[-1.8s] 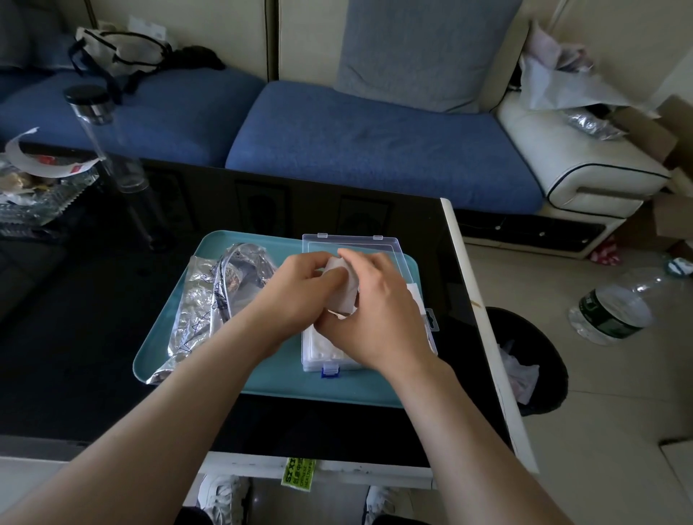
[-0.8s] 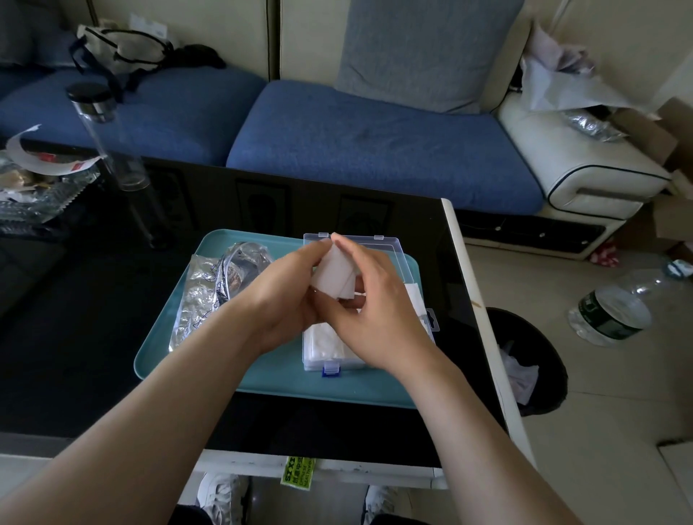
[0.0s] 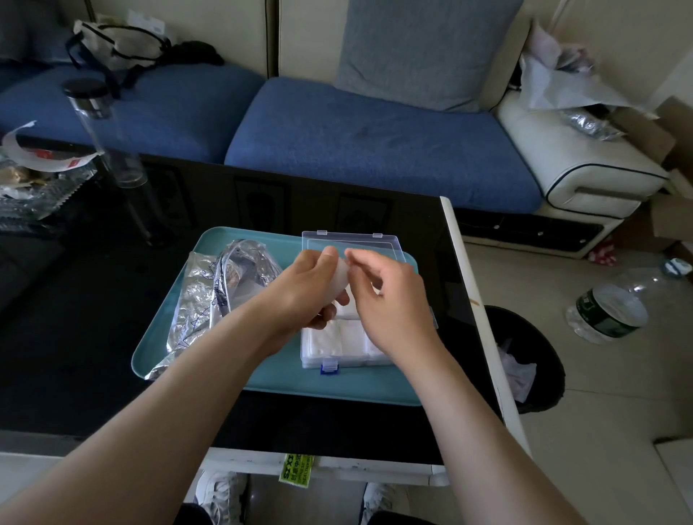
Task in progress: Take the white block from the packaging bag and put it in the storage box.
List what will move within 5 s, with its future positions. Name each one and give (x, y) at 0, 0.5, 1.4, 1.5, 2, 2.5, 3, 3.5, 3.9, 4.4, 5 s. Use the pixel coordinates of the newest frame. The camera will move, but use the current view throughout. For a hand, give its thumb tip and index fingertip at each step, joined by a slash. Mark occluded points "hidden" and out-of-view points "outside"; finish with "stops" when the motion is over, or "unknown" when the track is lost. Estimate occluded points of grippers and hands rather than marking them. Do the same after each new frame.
silver foil packaging bag: (220, 292) (220, 292) (220, 292) (220, 292) (242, 291) (228, 313) (217, 312) (222, 301) (212, 314) stops
stack of white pads: (337, 278) (357, 310) (352, 337) (351, 338) (351, 338) (351, 338) (351, 338) hidden hidden hidden hidden
stack of white pads: hidden hidden hidden hidden hidden hidden hidden (256, 275) (308, 248) (357, 273) (354, 331)
left hand: (332, 248)/(348, 276) (338, 308)/(329, 303) (341, 342)/(344, 334) (335, 315)/(339, 319) (235, 305)/(250, 271) (229, 320)/(244, 288) (224, 315)/(236, 286) (226, 296)/(245, 273) (276, 252)/(283, 252) (347, 272)/(358, 279) (347, 328)/(359, 328)
right hand: (357, 265)/(349, 246) (372, 298)/(359, 284) (387, 330)/(371, 335) (388, 331)/(372, 336) (339, 297)/(318, 296) (257, 303)/(256, 297) (253, 325)/(245, 314) (264, 285)/(271, 301) (296, 239)/(295, 239) (377, 261)/(370, 260) (422, 314)/(412, 326)

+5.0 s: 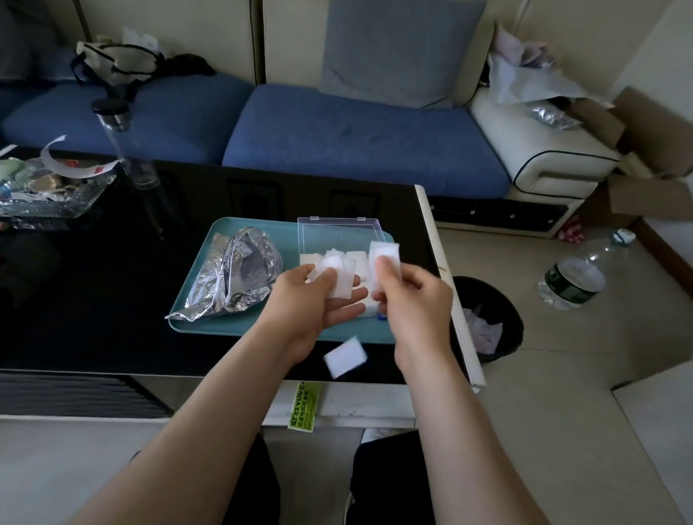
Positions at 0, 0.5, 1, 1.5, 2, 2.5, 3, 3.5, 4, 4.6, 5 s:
stack of white pads: (338, 276) (346, 268) (344, 269) (344, 269) (338, 268) (346, 266) (349, 261) (344, 275) (341, 263) (316, 292) (306, 296)
left hand: (332, 275)/(342, 276) (333, 280)/(344, 280) (329, 263)/(345, 268) (341, 274)/(343, 268) (330, 273)/(338, 267) (333, 258)/(347, 264) (334, 260)/(353, 269) (336, 272)/(348, 288) (323, 281)/(335, 277) (301, 309)/(295, 291) (271, 257)/(281, 254)
right hand: (384, 260)/(379, 270) (350, 268)/(353, 271) (356, 268)/(360, 264) (364, 264)/(353, 268) (394, 249)/(385, 248) (354, 259)/(360, 255) (356, 260)/(360, 262) (326, 298)/(349, 243) (356, 261)/(348, 257) (326, 281)/(324, 273) (324, 283)/(316, 291)

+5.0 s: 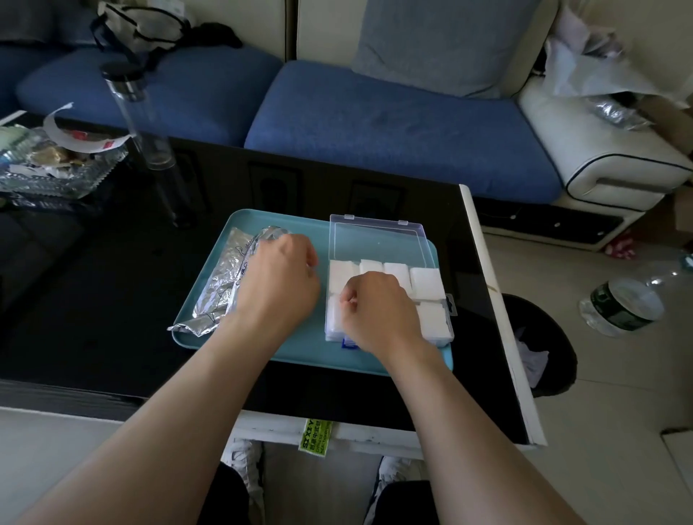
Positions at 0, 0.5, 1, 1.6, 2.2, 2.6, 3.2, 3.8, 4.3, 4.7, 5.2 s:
silver foil packaging bag: (234, 279) (257, 277) (259, 257) (260, 264) (256, 262) (247, 271) (253, 273) (248, 281) (263, 260) stops
stack of white pads: hidden hidden hidden hidden hidden hidden (269, 277) (267, 292) (279, 273) (283, 263) (290, 234)
left hand: (298, 267)/(310, 264) (235, 289)/(226, 279) (230, 260)/(222, 262) (236, 274)/(249, 276) (246, 237)/(226, 270) (225, 258)/(222, 278) (230, 269)/(237, 276) (233, 259)/(239, 274) (241, 245)/(230, 270) (242, 237)/(236, 233) (219, 243)/(230, 223)
right hand: (358, 302)/(348, 310) (312, 288)/(290, 270) (280, 303)/(271, 306) (254, 292)/(261, 288) (275, 290)/(274, 295) (282, 291)/(267, 290) (252, 285)/(269, 258) (264, 306)/(262, 276) (269, 276)/(272, 274) (268, 259)/(280, 253) (292, 228)/(301, 222)

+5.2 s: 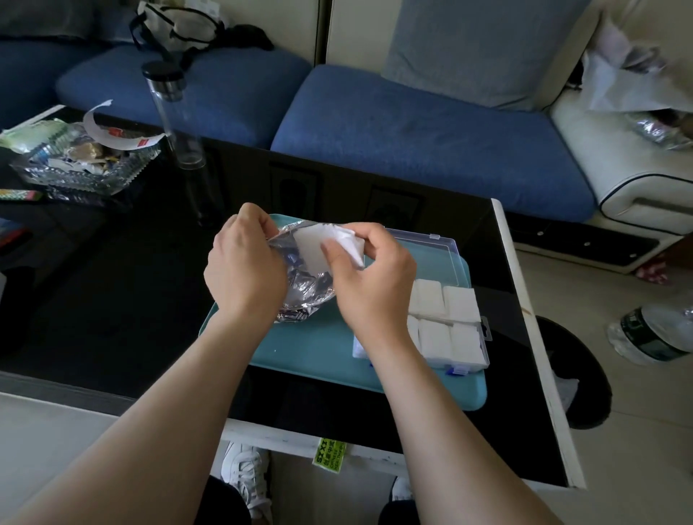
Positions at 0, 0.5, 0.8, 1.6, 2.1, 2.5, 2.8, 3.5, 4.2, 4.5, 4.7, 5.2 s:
stack of white pads: (328, 247) (403, 225) (430, 229) (408, 233) (390, 229) (416, 243) (410, 241) (428, 239) (435, 239) (435, 250) (428, 266) (429, 261)
left hand: (253, 251)/(266, 231) (366, 201)/(357, 198) (433, 224)/(445, 240) (405, 242)/(401, 244) (389, 240)/(378, 240) (397, 248)/(405, 249) (392, 226)/(401, 235) (427, 243)/(433, 249) (408, 241)/(425, 241) (400, 226)/(415, 249) (417, 238)/(428, 262) (421, 239)/(436, 259)
right hand: (331, 241)/(340, 235) (406, 219)/(424, 209) (439, 219)/(460, 212) (442, 246)/(432, 227) (495, 234)/(493, 222) (438, 247)/(438, 237) (433, 258)/(438, 239) (450, 248)/(456, 227) (488, 243)/(482, 236) (481, 240)/(466, 226) (449, 247)/(436, 238) (454, 247)/(455, 234)

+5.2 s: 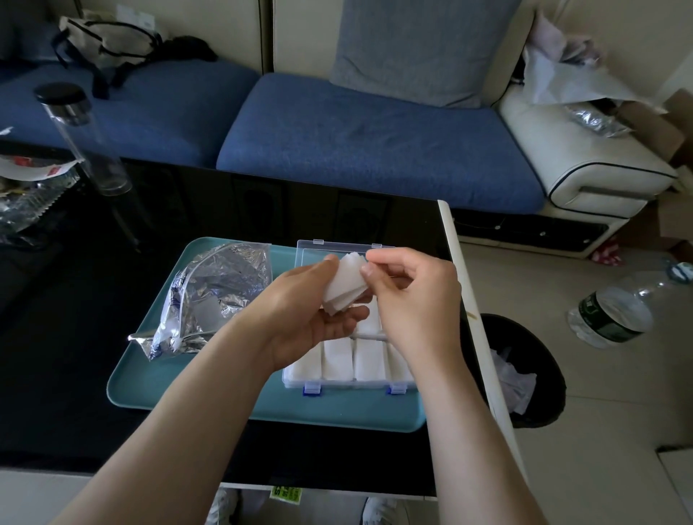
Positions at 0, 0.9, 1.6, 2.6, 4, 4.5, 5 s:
stack of white pads: (346, 281) (347, 274) (335, 284) (352, 290) (370, 336) (382, 340) (401, 330)
left hand: (336, 259)/(356, 277) (328, 254)/(348, 273) (330, 263)/(341, 272) (359, 310)/(358, 279) (375, 346)/(394, 350) (385, 333)/(403, 348) (397, 325)/(399, 333)
right hand: (370, 264)/(370, 250) (375, 260)/(376, 251) (343, 280)/(338, 246) (353, 279)/(354, 269) (358, 381)/(371, 295) (397, 322)/(387, 309) (414, 319)/(409, 301)

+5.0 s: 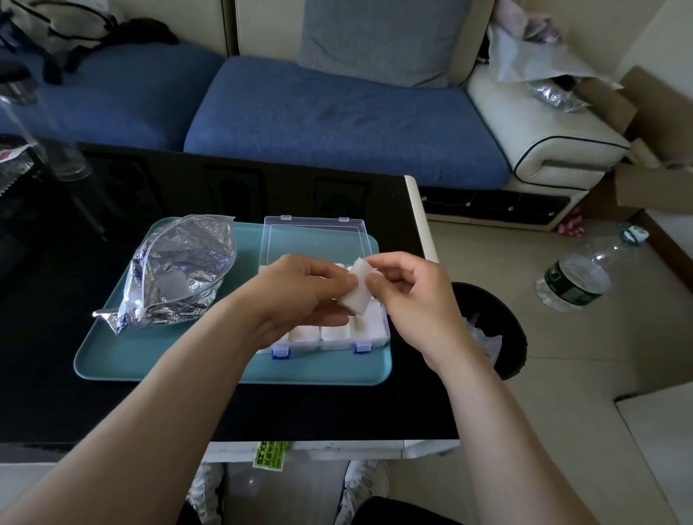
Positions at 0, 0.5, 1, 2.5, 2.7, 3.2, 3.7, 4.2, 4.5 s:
silver foil packaging bag: (174, 271) (174, 271) (174, 271) (202, 283) (196, 284) (199, 280) stops
stack of white pads: (358, 286) (368, 320) (358, 327) (358, 318) stops
thin bunch of white pads: hidden hidden hidden (188, 295) (188, 295) (190, 291) (189, 293) (192, 295) (206, 266)
left hand: (355, 281)/(358, 290) (336, 344)/(345, 317) (345, 346)/(362, 313) (160, 278)/(157, 281) (154, 283)/(161, 289) (161, 274)/(168, 280) (171, 274)/(176, 280) (169, 289)/(174, 282) (159, 289)/(159, 273)
right hand: (372, 277)/(366, 260) (379, 300)/(374, 286) (372, 324)/(365, 314) (217, 300)/(215, 294) (205, 296)/(210, 283) (199, 303)/(197, 292) (196, 304)/(190, 270) (213, 290)/(213, 306) (213, 265)/(207, 277)

